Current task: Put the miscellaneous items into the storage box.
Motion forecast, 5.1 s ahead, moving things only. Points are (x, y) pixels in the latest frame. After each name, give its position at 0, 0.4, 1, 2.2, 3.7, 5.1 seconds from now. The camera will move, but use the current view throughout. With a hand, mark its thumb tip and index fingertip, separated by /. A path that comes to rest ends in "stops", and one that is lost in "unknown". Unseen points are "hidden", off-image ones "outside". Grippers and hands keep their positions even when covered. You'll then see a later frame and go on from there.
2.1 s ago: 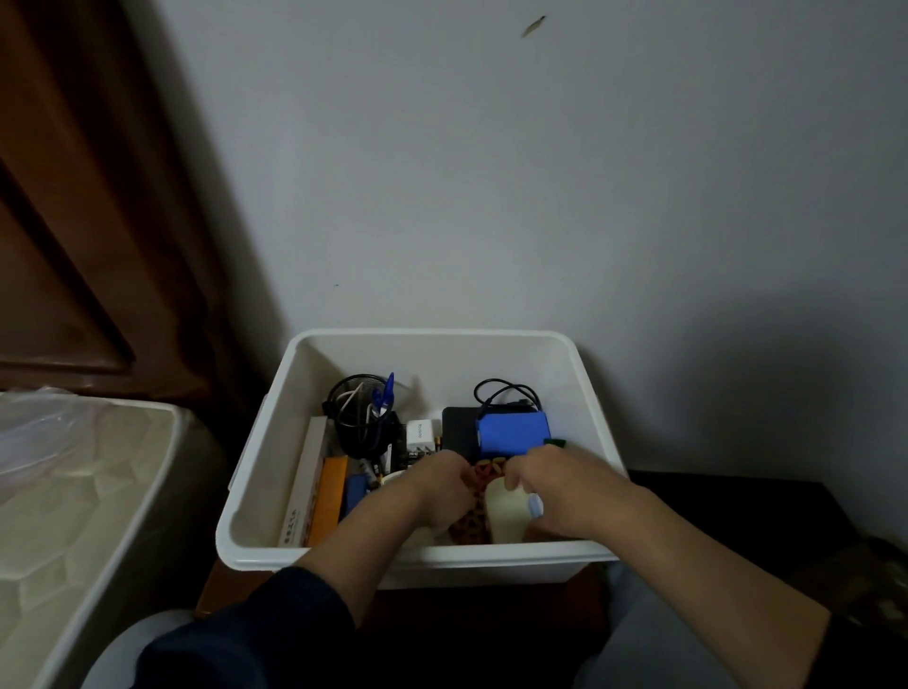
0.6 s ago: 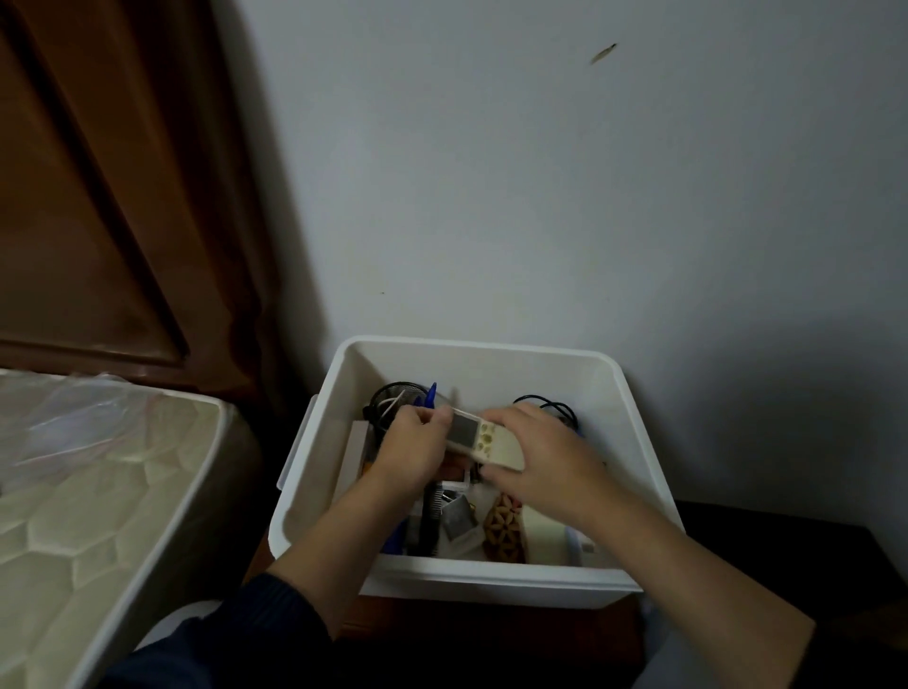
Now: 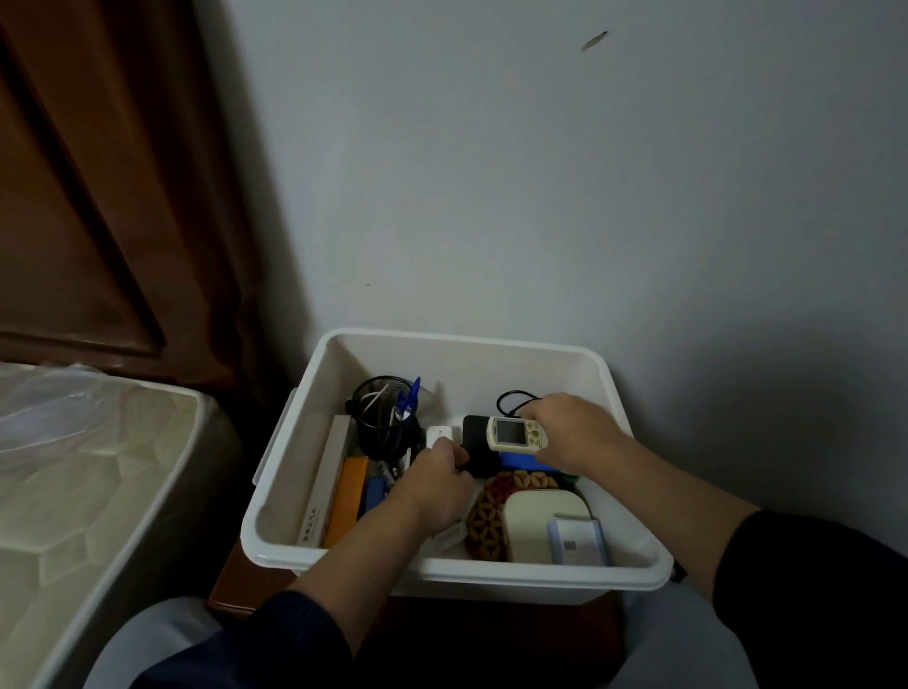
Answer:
cream remote control: (522, 436) (519, 437) (501, 438) stops
white plug charger: (440, 435) (440, 435) (434, 434) (447, 404) (447, 416) (447, 416)
thin black strip: (405, 498) (405, 498) (405, 498) (405, 498) (406, 503) (369, 363)
left hand: (463, 475)/(465, 455) (432, 463)/(434, 451) (345, 423)/(304, 367) (345, 441)/(304, 371) (339, 442)/(304, 372) (343, 436)/(303, 370)
right hand: (543, 454)/(528, 431) (547, 454)/(533, 425) (440, 459)/(439, 439) (439, 417)/(433, 399) (412, 478)/(421, 467) (388, 341)/(386, 339)

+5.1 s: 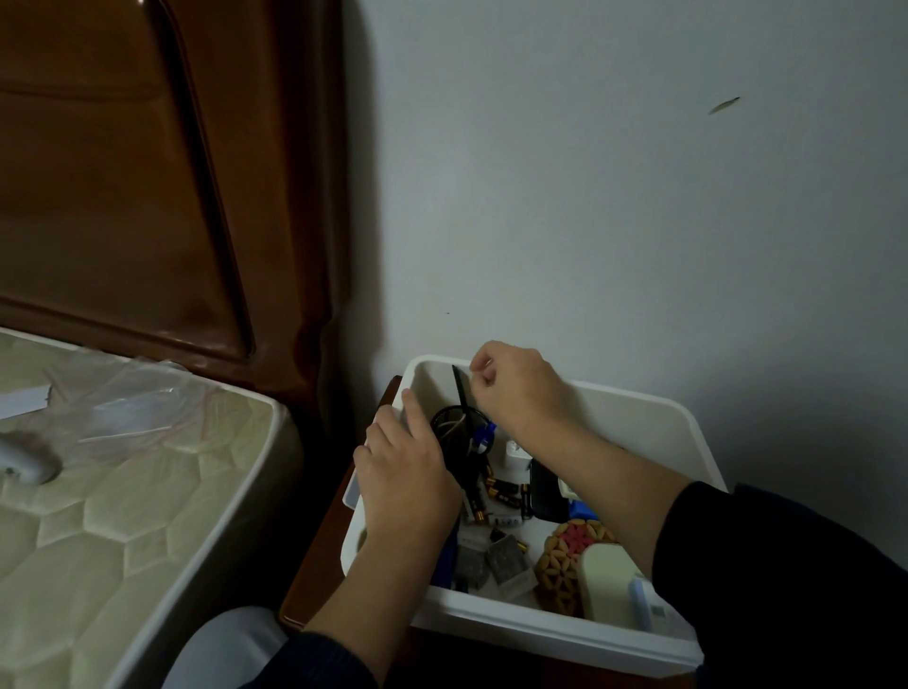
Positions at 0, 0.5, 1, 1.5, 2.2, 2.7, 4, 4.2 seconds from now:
small clear plastic cases: (511, 565) (511, 565) (501, 560) (478, 558) (501, 532) (620, 552) (625, 609) (625, 609)
left hand: (432, 465)/(399, 394) (434, 465)/(398, 395) (432, 467)/(402, 392) (409, 432)/(415, 406) (408, 443)/(383, 388) (526, 472)/(540, 440) (494, 501)/(502, 483) (456, 496)/(473, 489)
right hand: (477, 373)/(475, 371) (500, 506)/(495, 502) (510, 553)/(498, 526) (477, 535)/(477, 525) (491, 551)/(493, 522) (608, 549)/(601, 522) (570, 539)/(568, 539) (531, 574)/(516, 551)

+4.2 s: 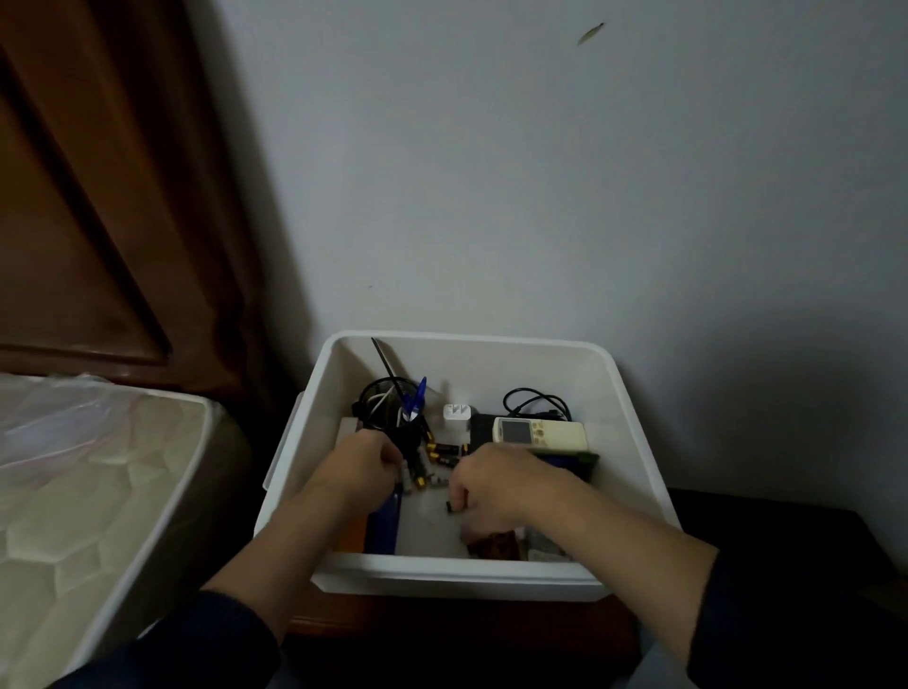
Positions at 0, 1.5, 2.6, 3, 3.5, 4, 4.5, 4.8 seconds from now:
black and gold battery: (453, 507) (453, 507) (415, 557) (407, 568) stops
white battery: hidden (405, 467) (405, 467) (405, 467) (405, 470) (414, 501) (407, 557) (412, 557)
left hand: (385, 465)/(404, 456) (377, 499)/(397, 469) (381, 503)/(397, 468) (380, 502)/(396, 467) (380, 502)/(385, 470) (381, 502)/(387, 468) (378, 500)/(387, 469) (395, 489)/(403, 463)
right hand: (462, 527)/(450, 508) (452, 482)/(440, 478) (426, 566)/(421, 550) (418, 582)/(411, 560) (405, 476)/(413, 468) (411, 510)/(421, 495) (409, 546)/(403, 530) (458, 477)/(456, 473)

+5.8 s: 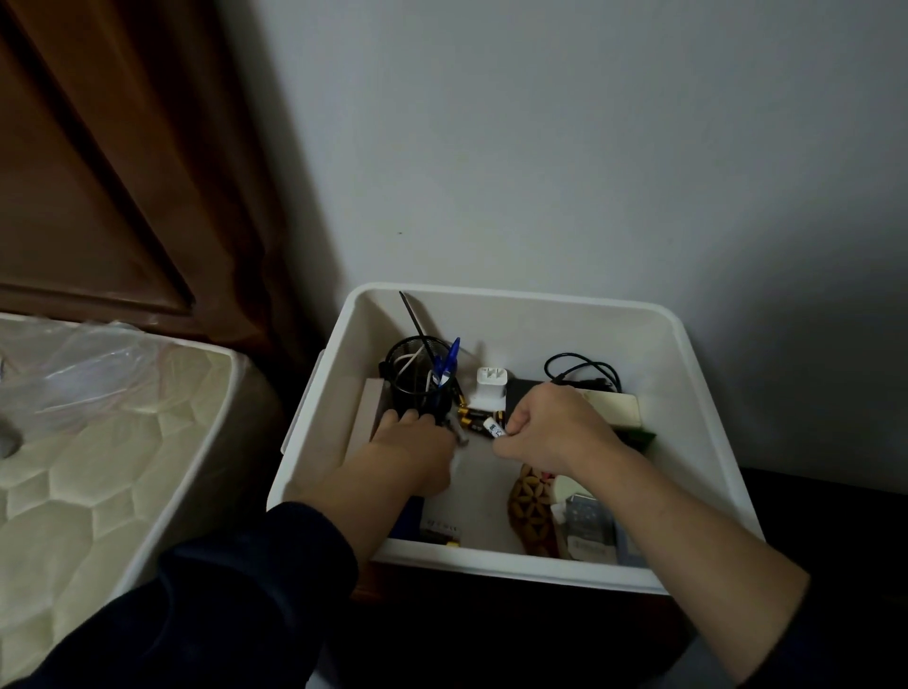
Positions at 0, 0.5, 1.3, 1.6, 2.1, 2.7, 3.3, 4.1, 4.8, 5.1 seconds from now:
white battery: (494, 428) (495, 431) (494, 427) (495, 427) (481, 463) (445, 500) stops
black and gold battery: (454, 468) (458, 484) (447, 522) (442, 529) (441, 518) stops
black and gold battery: hidden hidden hidden (477, 415) (477, 415) (477, 415) (465, 417) (444, 482) stops
left hand: (440, 460)/(444, 441) (453, 475)/(451, 470) (471, 502)/(475, 492) (454, 522)/(470, 519) (435, 458)/(447, 425) (419, 461)/(438, 437) (413, 461)/(435, 437) (416, 462)/(435, 442) (416, 458)/(435, 441) (416, 459)/(431, 456)
right hand: (498, 446)/(509, 445) (500, 446)/(507, 445) (498, 442)/(506, 443) (498, 442)/(506, 443) (479, 474)/(486, 469) (464, 490)/(453, 482) (477, 435)/(470, 422) (451, 481)/(460, 464) (445, 440)/(455, 434) (464, 450)/(461, 440)

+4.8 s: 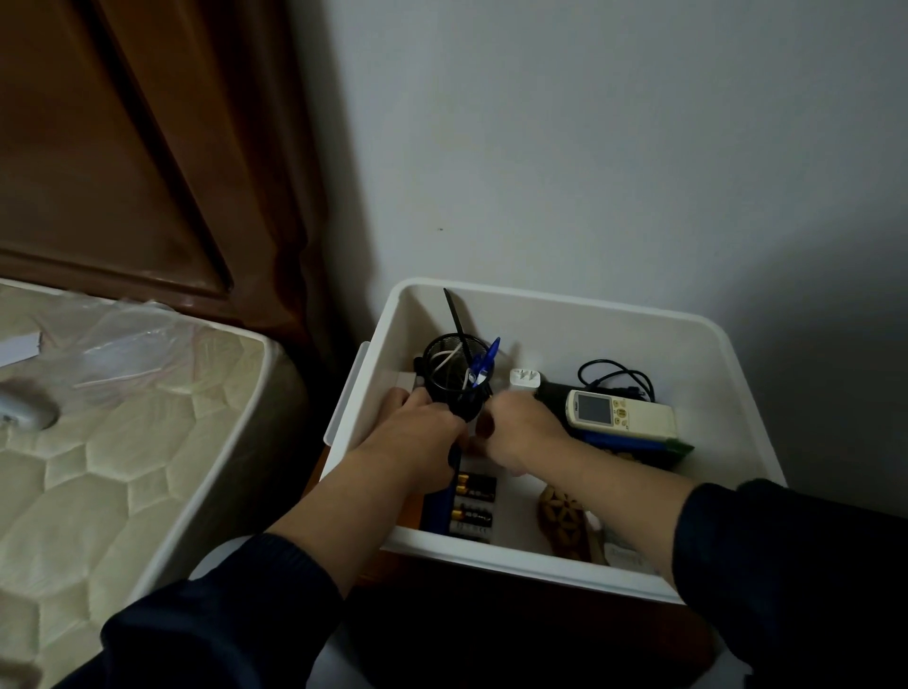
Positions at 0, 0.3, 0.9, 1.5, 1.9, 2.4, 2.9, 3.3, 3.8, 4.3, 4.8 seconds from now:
black and gold battery: hidden hidden hidden hidden hidden (486, 425) (478, 439) (482, 468) stops
left hand: (452, 456)/(469, 440) (451, 457)/(465, 454) (449, 460)/(468, 434) (459, 488)/(477, 476) (460, 492)/(486, 469) (457, 495)/(485, 469) (457, 498)/(483, 465) (461, 488)/(465, 462) (470, 497)/(475, 463) stops
right hand: (477, 439)/(486, 434) (496, 450)/(492, 440) (494, 449)/(484, 443) (537, 442)/(526, 434) (516, 446)/(496, 421) (482, 431)/(478, 425) (494, 439)/(481, 436) (501, 451)/(485, 446) (508, 420)/(493, 400) (512, 421)/(516, 417) (477, 415)/(495, 421)

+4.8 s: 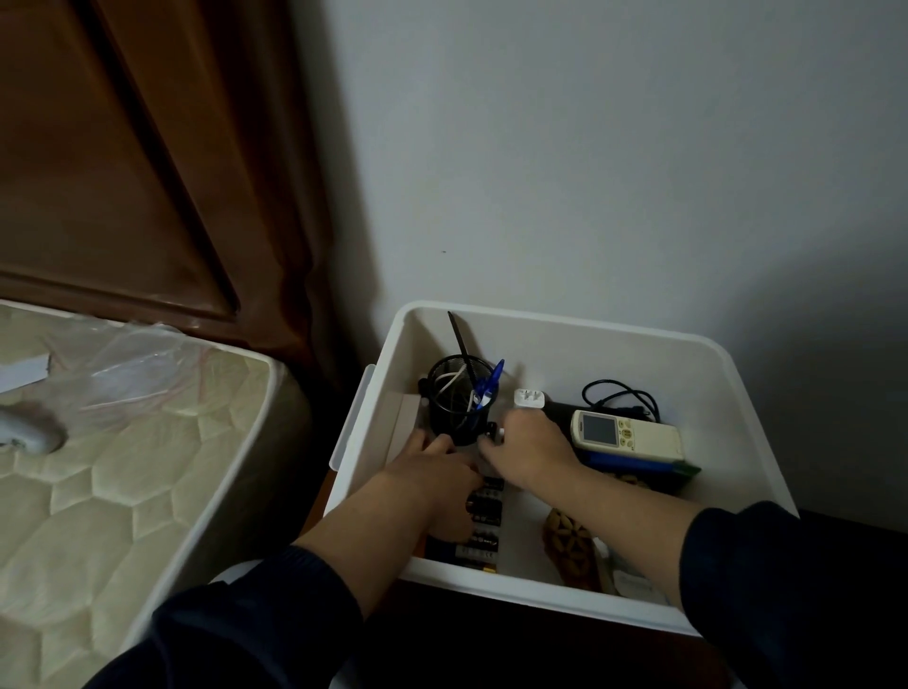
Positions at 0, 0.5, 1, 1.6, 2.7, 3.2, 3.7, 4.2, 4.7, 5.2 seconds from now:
black and gold battery: (494, 432) (494, 451) (489, 471) (491, 474) (494, 461) (494, 461) (494, 461) (483, 466) (486, 474) (482, 475)
left hand: (471, 520)/(481, 484) (469, 519)/(480, 482) (473, 503)/(466, 473) (476, 510)/(477, 483) (487, 433)/(490, 421) (432, 423)/(388, 364) (427, 415)/(373, 356) (429, 416)/(372, 356) (426, 417)/(372, 356) (422, 419)/(374, 357)
right hand: (482, 436)/(500, 442) (517, 459)/(503, 455) (508, 470)/(486, 462) (512, 483)/(494, 463) (536, 466)/(520, 432) (630, 433)/(606, 406) (521, 443)/(507, 425) (515, 462)/(499, 450) (493, 472)/(484, 455) (485, 468)/(480, 446)

